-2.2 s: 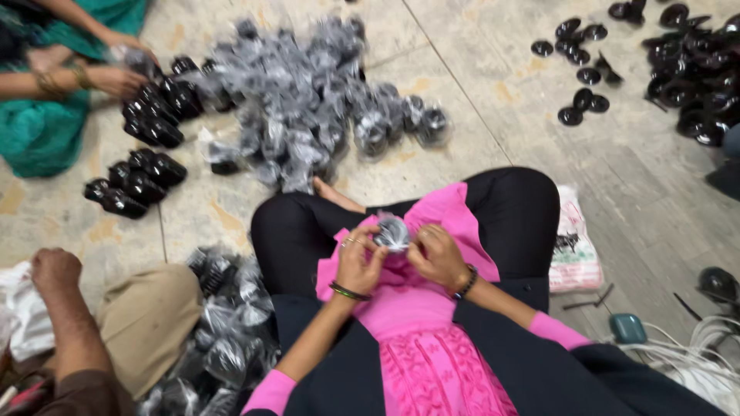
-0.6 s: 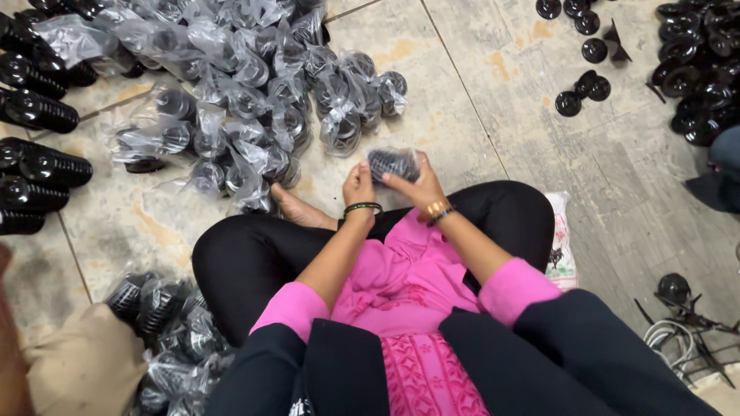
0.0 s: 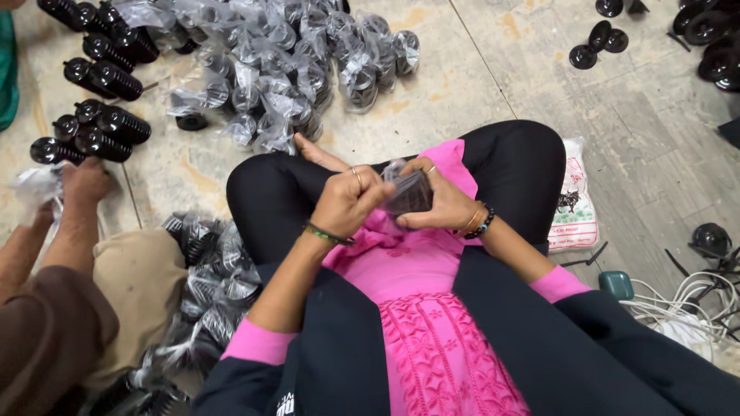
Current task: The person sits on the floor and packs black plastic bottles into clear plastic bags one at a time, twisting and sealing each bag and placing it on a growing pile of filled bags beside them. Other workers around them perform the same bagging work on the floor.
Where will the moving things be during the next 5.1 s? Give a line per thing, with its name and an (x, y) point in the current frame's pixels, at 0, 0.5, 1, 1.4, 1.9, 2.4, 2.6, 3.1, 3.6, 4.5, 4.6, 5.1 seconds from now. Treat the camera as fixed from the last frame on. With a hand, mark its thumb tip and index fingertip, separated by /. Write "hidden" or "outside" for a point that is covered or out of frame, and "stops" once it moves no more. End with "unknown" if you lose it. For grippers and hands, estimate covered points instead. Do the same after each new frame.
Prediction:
black bottle in clear bag: (407, 193) (410, 227) (389, 229) (384, 229) (391, 232) (400, 237) (395, 235) (415, 219) (406, 223) (408, 234) (407, 233) (402, 229)
left hand: (392, 190)/(379, 198) (365, 195)/(371, 181) (377, 206)/(370, 207) (363, 193)/(351, 185) (373, 210)/(374, 204) (365, 231)/(375, 223) (368, 216)/(374, 209) (384, 235)/(379, 225) (394, 194)/(401, 202) (417, 219)/(406, 215) (416, 214)/(404, 213) (397, 183)/(387, 186)
right hand: (403, 223)/(404, 174) (410, 248)/(418, 208) (398, 254)/(385, 221) (395, 251)/(389, 227) (411, 234)/(395, 225) (428, 246)/(422, 241) (420, 253)/(414, 246) (454, 215)/(461, 210) (430, 242)/(426, 235) (424, 206)/(422, 200) (422, 201)/(422, 199) (403, 198)/(388, 179)

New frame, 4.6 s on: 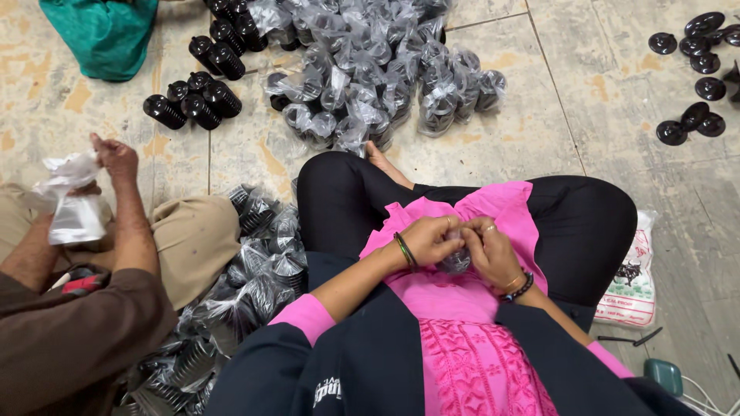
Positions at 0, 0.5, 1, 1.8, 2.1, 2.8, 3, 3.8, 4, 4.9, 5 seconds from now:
black bottle in clear bag: (454, 257) (447, 254) (451, 228) (445, 243) (439, 230) (447, 250) (442, 240) (437, 249) (439, 252) (432, 250) (429, 248)
left hand: (460, 244)/(448, 240) (450, 209)/(440, 210) (452, 204)/(437, 203) (435, 210)/(424, 213) (435, 209)/(426, 212) (437, 225)/(429, 218) (430, 219)/(422, 201) (415, 241)/(418, 235) (407, 251)/(423, 241) (411, 228)/(400, 243) (407, 218)/(407, 237)
right hand: (468, 233)/(469, 231) (454, 225)/(442, 204) (454, 212)/(457, 208) (444, 228)/(450, 228) (448, 233)/(451, 230) (445, 226)/(451, 226) (453, 226)/(455, 225) (470, 242)/(470, 237) (472, 241)/(476, 236) (477, 240)/(481, 235) (472, 249)/(476, 242)

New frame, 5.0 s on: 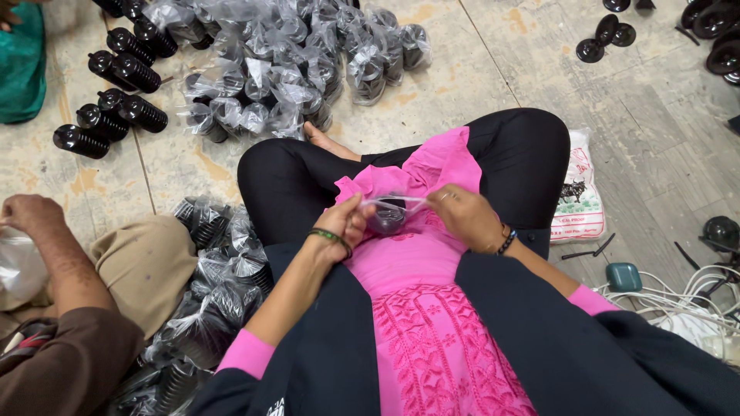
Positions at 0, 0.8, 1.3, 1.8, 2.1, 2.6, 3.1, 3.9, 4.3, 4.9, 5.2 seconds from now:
black bottle in clear bag: (387, 215) (391, 199) (391, 185) (395, 214) (397, 202) (394, 193) (395, 209) (395, 223) (391, 221) (392, 217) (401, 228)
left hand: (360, 192)/(365, 210) (392, 194)/(376, 200) (384, 194)/(377, 201) (386, 197)/(381, 201) (381, 189)/(370, 196) (380, 198)/(372, 202) (382, 199)/(373, 202) (386, 207)/(381, 210) (377, 202)/(373, 208) (378, 214)/(371, 216) (389, 211)/(383, 210)
right hand: (428, 205)/(430, 198) (402, 187)/(400, 181) (397, 198)/(399, 190) (401, 200)/(400, 196) (405, 192)/(403, 179) (417, 180)/(420, 180) (394, 201)/(398, 193) (392, 210)/(396, 206) (389, 209)/(392, 202) (395, 221)/(395, 213) (397, 211)/(401, 209)

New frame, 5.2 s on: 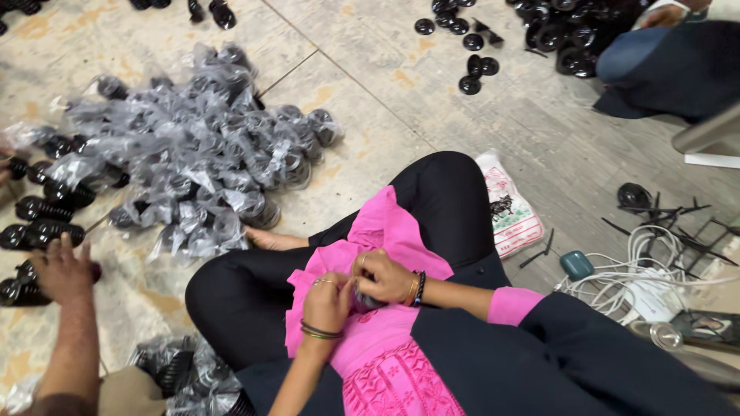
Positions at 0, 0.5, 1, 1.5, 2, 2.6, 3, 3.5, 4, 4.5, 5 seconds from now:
black bottle in clear bag: (367, 295) (365, 287) (362, 281) outside hidden hidden hidden hidden hidden hidden hidden
black bottle in clear bag: (262, 213) (262, 213) (262, 213) (262, 213) (266, 213) (325, 225) (338, 212) (344, 294) (328, 285) (341, 287) (347, 292)
left hand: (350, 282)/(344, 284) (356, 278)/(350, 285) (351, 273)/(346, 279) outside (282, 279)/(274, 275) (298, 232)/(311, 229) (307, 246)/(320, 249) (308, 238)/(313, 239) (319, 266)/(317, 272) (324, 297)/(309, 293) (334, 288)/(324, 297)
right hand: (357, 280)/(360, 277) (362, 282)/(363, 274) (363, 271)/(369, 266) (297, 242)/(298, 227) (266, 234)/(273, 193) (330, 251)/(322, 223) (344, 228)/(330, 218) (362, 290)/(324, 271) (349, 276)/(349, 270) (383, 269)/(379, 260) (374, 255)/(372, 247)

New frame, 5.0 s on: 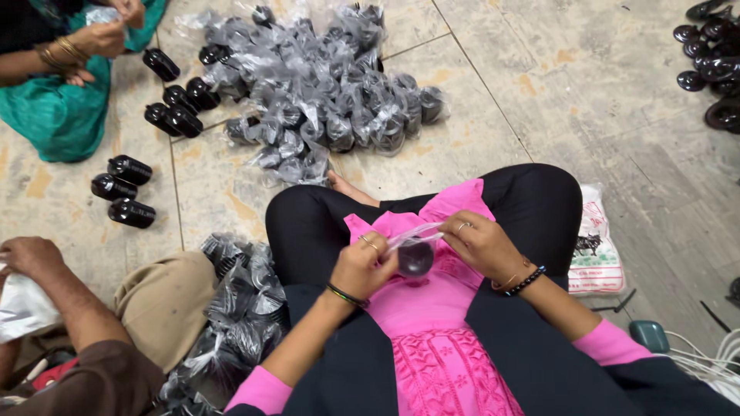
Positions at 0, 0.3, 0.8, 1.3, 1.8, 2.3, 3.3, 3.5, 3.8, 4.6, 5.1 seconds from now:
black bottle in clear bag: (414, 257) (414, 252) (403, 247) (410, 239) (413, 234) (414, 253) (414, 236) (413, 237) (408, 227) (431, 268) (420, 255)
left hand: (395, 253)/(383, 257) (390, 260)/(389, 254) (377, 215)/(380, 231) (419, 252)/(409, 253) (413, 238)/(403, 241) (408, 245)/(402, 245) (408, 239)/(398, 241) (405, 234)/(395, 238) (402, 234)/(390, 239) (422, 249)/(416, 249) (414, 235)/(408, 236)
right hand: (442, 238)/(443, 230) (442, 245)/(442, 235) (423, 259)/(421, 250) (420, 241)/(422, 235) (418, 231)/(419, 228) (418, 244)/(422, 242) (421, 243)/(423, 230) (416, 251)/(417, 231) (428, 231)/(435, 229) (433, 250)/(435, 245) (423, 244)/(419, 235)

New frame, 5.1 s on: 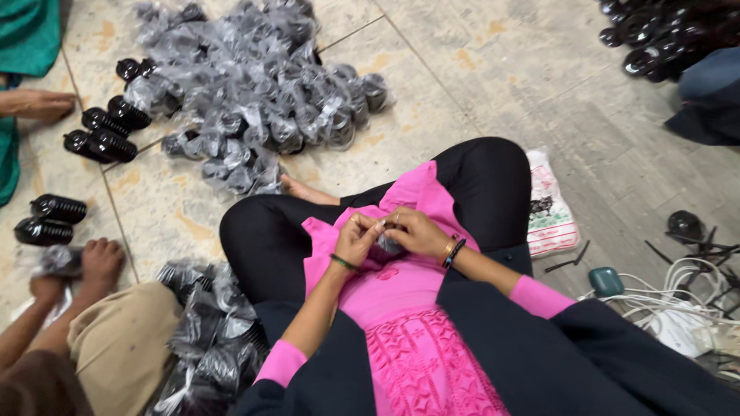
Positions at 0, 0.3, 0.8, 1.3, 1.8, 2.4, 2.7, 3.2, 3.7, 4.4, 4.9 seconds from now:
black bottle in clear bag: (387, 244) (388, 253) (386, 257) (384, 244) (380, 229) (203, 344) hidden hidden hidden hidden hidden
black bottle in clear bag: hidden hidden hidden hidden (266, 182) (266, 182) (278, 195) (265, 206) (228, 209) (337, 223) (375, 246)
left hand: (379, 225)/(374, 227) (377, 231)/(372, 233) (376, 236)/(370, 238) (376, 230)/(371, 231) (370, 222)/(364, 225) (199, 317)/(192, 318) (233, 227)/(240, 229) (277, 212)/(282, 229) (212, 211)/(225, 208) (321, 201)/(320, 202) (324, 207)/(329, 207)
right hand: (388, 232)/(383, 224) (384, 231)/(386, 227) (387, 243)/(387, 239) (385, 232)/(387, 227) (378, 229)/(382, 223) (314, 221)/(318, 216) (277, 200)/(304, 206) (264, 214)/(296, 223) (218, 202)/(236, 214) (362, 250)/(337, 183) (380, 232)/(355, 214)

